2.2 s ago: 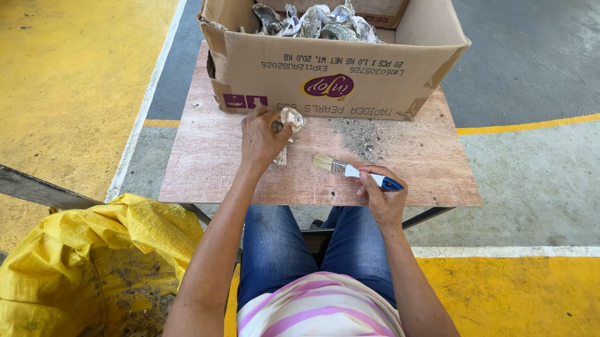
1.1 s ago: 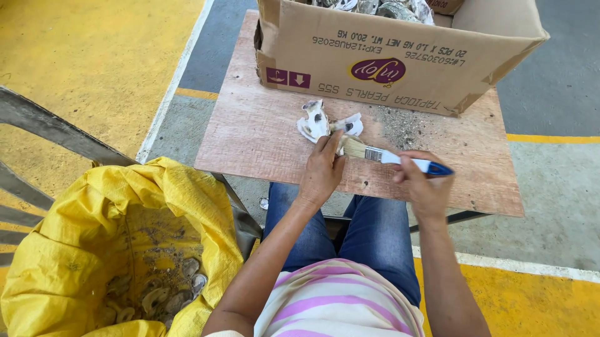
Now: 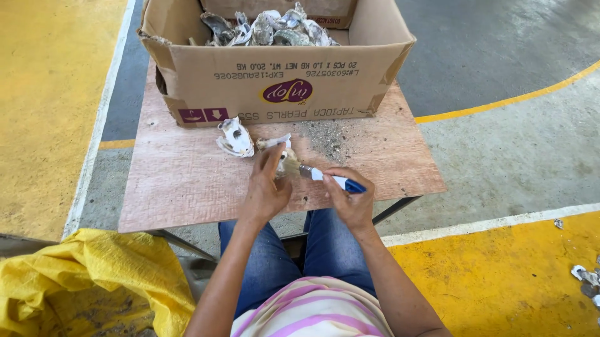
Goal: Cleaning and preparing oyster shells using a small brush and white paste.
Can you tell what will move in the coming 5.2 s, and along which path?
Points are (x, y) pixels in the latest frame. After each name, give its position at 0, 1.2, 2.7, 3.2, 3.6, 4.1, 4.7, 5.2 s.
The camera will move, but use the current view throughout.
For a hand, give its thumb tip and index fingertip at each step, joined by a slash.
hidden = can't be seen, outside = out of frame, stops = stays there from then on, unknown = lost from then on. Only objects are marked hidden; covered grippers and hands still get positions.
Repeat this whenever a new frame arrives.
small paintbrush with blue and white handle: (322, 175) (313, 174) (325, 168) (319, 171) (332, 164) (320, 167) (353, 160) (325, 173)
brownish oyster shell: (287, 162) (282, 164) (281, 169) (282, 165) (283, 171) (284, 166) (291, 173) (287, 174)
left hand: (284, 179)/(281, 142) (283, 179)/(258, 143) (282, 181)/(260, 147) (286, 180)/(263, 147) (285, 181)/(260, 147) (286, 181)/(261, 145) (282, 170)/(282, 172) (280, 171)/(279, 176)
right hand: (325, 178)/(324, 176) (322, 177)/(321, 171) (324, 172)/(322, 166) (325, 174)/(324, 167) (330, 171)/(328, 163) (325, 173)/(324, 164) (360, 164)/(358, 159) (337, 175)/(335, 170)

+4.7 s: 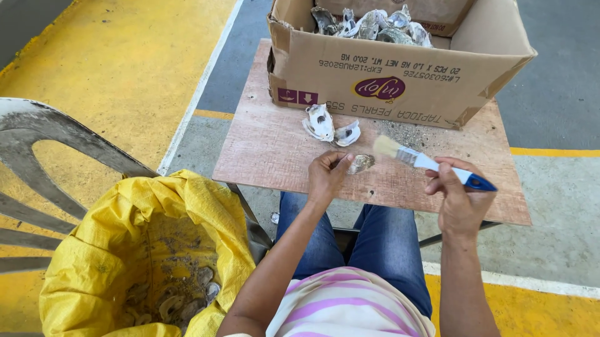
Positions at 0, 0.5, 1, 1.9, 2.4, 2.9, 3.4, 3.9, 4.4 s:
small paintbrush with blue and white handle: (431, 163) (396, 170) (417, 168) (403, 172) (410, 165) (404, 165) (416, 166) (395, 168) (413, 161)
brownish oyster shell: (360, 164) (355, 164) (355, 164) (352, 160) (351, 161) (351, 161) (348, 165) stops
right hand: (438, 167)/(436, 163) (409, 174)/(408, 169) (417, 172)/(415, 168) (410, 176)/(408, 173) (406, 170)/(406, 165) (404, 168)/(405, 162) (415, 168)/(414, 163) (404, 168)/(404, 164) (415, 164)/(415, 160)

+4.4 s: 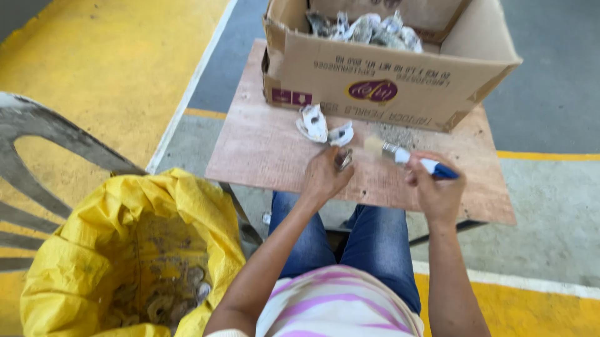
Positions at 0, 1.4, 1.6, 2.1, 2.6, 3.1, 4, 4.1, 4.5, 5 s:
small paintbrush with blue and white handle: (410, 158) (385, 162) (413, 157) (387, 160) (399, 150) (368, 158) (386, 161) (367, 172) (410, 160) (402, 176)
brownish oyster shell: (344, 159) (338, 154) (345, 146) (335, 147) (341, 148) (321, 154) (312, 148) (302, 141) stops
left hand: (347, 162)/(344, 155) (345, 154)/(344, 151) (343, 153)/(341, 147) (340, 154)/(336, 148) (338, 154)/(335, 148) (329, 160)/(323, 151) (315, 151)/(314, 147) (308, 144)/(306, 139) stops
right hand: (412, 161)/(412, 157) (394, 166)/(395, 159) (410, 161)/(411, 155) (391, 160)/(392, 154) (398, 150)/(398, 146) (380, 156)/(379, 152) (384, 162)/(384, 157) (371, 172)/(371, 167) (415, 164)/(416, 159) (407, 182)/(406, 174)

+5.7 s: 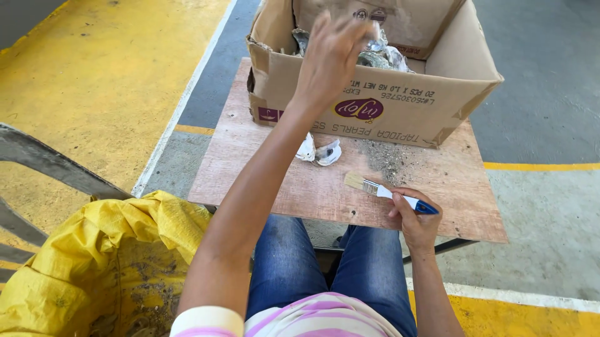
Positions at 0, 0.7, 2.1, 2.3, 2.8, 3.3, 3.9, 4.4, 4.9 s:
small paintbrush with blue and white handle: (390, 194) (395, 197) (394, 177) (371, 179) (382, 182) (397, 175) (385, 174) (381, 177) (390, 190)
small white oyster shell: (328, 154) (335, 153) (348, 172) (343, 169) (349, 174) (345, 167) (343, 169) stops
left hand: (365, 43)/(369, 35) (321, 162)/(323, 157) (345, 184)/(333, 162) (343, 184)/(332, 164) (341, 184)/(332, 154) (341, 182)/(333, 153) (338, 181)/(329, 153) (339, 184)/(331, 156) (333, 172)/(326, 177)
right hand: (395, 196)/(394, 190) (401, 199)/(400, 194) (391, 180)/(391, 174) (381, 180)/(381, 175) (383, 179)/(384, 174) (391, 178)/(393, 172) (383, 179)/(385, 171) (387, 184)/(388, 179) (404, 190)/(401, 187)

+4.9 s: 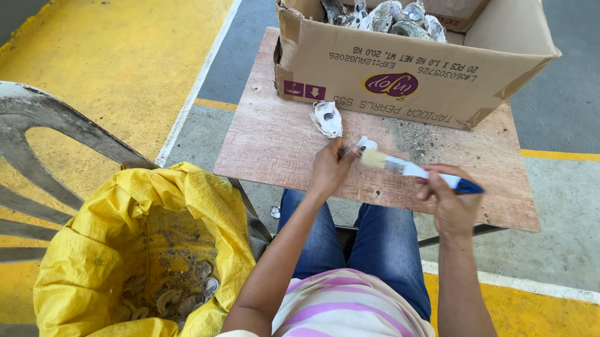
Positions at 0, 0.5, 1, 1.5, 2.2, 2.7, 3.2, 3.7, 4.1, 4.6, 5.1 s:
small paintbrush with blue and white handle: (419, 171) (413, 162) (402, 169) (422, 166) (419, 177) (421, 177) (427, 160) (415, 168) (424, 156) (412, 150) (420, 168)
small white oyster shell: (363, 148) (359, 143) (364, 152) (366, 154) (361, 165) (361, 167) (362, 168) (359, 166) (361, 166) (363, 166) (355, 168)
left hand: (357, 151)/(349, 156) (348, 142)/(345, 152) (350, 156)/(345, 142) (348, 156)/(346, 149) (362, 184)/(349, 155) (359, 184)/(352, 158) (359, 184)/(353, 158) (359, 184)/(351, 158) (360, 184)/(351, 159) (360, 184)/(351, 158) (358, 182)/(347, 154)
right hand: (434, 171)/(431, 169) (415, 166)/(415, 159) (413, 168)/(412, 163) (428, 167)/(426, 162) (421, 181)/(421, 176) (431, 175)/(431, 173) (427, 158)/(426, 157) (422, 163)/(422, 162) (425, 153)/(425, 151) (419, 149)/(418, 147) (428, 162)/(426, 161)

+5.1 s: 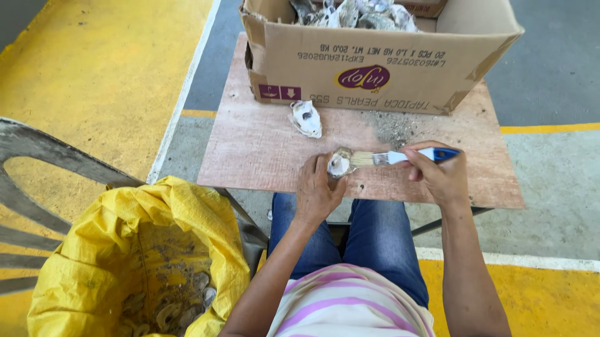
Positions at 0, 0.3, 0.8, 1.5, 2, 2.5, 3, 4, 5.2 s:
small paintbrush with blue and white handle: (403, 157) (430, 167) (426, 167) (385, 125) (387, 135) (357, 147) (357, 148) (390, 136) (382, 141)
small white oyster shell: (339, 164) (343, 140) hidden hidden hidden hidden hidden hidden hidden
large white oyster shell: (305, 119) (305, 119) (305, 119) (321, 137) (324, 144) (321, 150) (330, 152) (339, 151) (334, 142)
left hand: (344, 178)/(330, 152) (344, 155)/(329, 126) (369, 19)/outside (320, 157)/(305, 107) (324, 166)/(313, 125) (325, 169)/(313, 128) (337, 175)/(319, 133) (341, 173)/(324, 131) (321, 140)/(324, 149)
right hand: (409, 151)/(408, 149) (440, 165)/(437, 163) (433, 168)/(432, 162) (390, 122)/(390, 120) (383, 131)/(384, 132) (364, 135)/(365, 137) (365, 137)/(365, 141) (385, 129)/(386, 132) (393, 134)/(391, 137)

